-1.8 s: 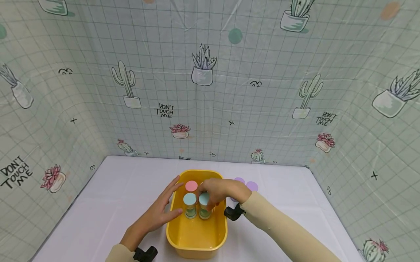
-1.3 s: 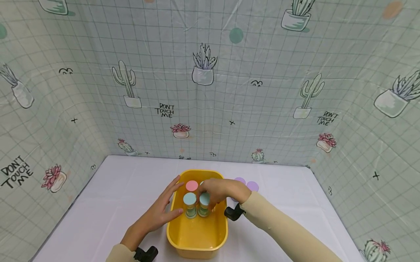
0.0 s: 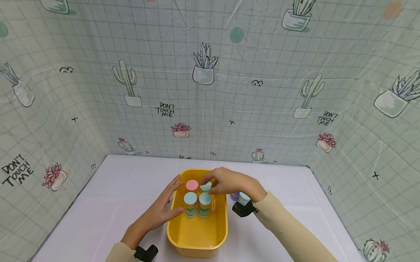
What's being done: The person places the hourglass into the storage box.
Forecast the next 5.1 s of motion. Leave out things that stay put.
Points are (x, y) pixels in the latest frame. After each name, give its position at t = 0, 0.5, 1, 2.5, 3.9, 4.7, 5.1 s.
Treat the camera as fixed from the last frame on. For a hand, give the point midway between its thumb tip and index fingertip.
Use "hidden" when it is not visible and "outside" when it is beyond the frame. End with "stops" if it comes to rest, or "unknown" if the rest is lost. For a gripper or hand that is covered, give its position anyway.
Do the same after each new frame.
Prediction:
purple hourglass: (253, 190) (253, 190) (253, 190) (252, 191) (257, 177) (236, 164) (220, 172)
right hand: (207, 189) (232, 177) (255, 183) (250, 188) (256, 173) (235, 160) (217, 169)

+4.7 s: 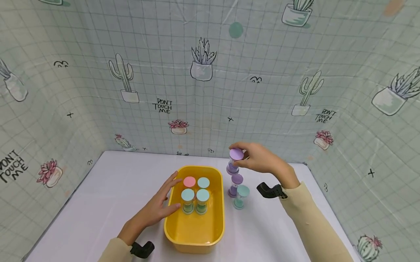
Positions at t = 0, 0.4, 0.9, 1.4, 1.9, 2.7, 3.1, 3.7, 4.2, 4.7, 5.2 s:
purple hourglass: (234, 162) (218, 170) (200, 189) (191, 202) (189, 214) (186, 218) stops
right hand: (233, 157) (215, 166) (198, 187) (190, 200) (187, 211) (187, 216) (188, 213) (188, 205) (216, 179) (245, 181) (247, 188)

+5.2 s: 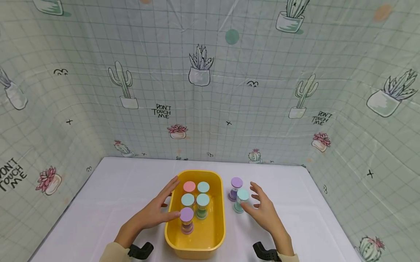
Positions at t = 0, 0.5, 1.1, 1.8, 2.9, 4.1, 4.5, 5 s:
teal hourglass: (241, 200) (241, 200) (241, 203) (235, 207) (222, 196) (200, 220) stops
right hand: (246, 191) (241, 190) (239, 194) (233, 199) (224, 191) (201, 218) stops

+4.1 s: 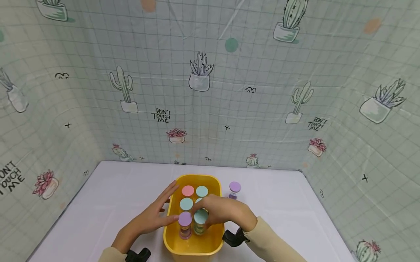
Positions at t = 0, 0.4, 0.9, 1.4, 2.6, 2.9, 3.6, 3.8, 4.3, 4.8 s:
right hand: (200, 222) (201, 223) (200, 222) (201, 222) (218, 178) (231, 179) (235, 187) (234, 187) (232, 189) (235, 182)

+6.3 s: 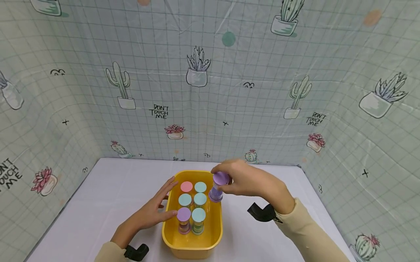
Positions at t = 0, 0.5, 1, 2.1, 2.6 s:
purple hourglass: (219, 187) (204, 206) (194, 221) (190, 229) (189, 232)
right hand: (217, 181) (203, 204) (194, 218) (190, 231) (190, 232)

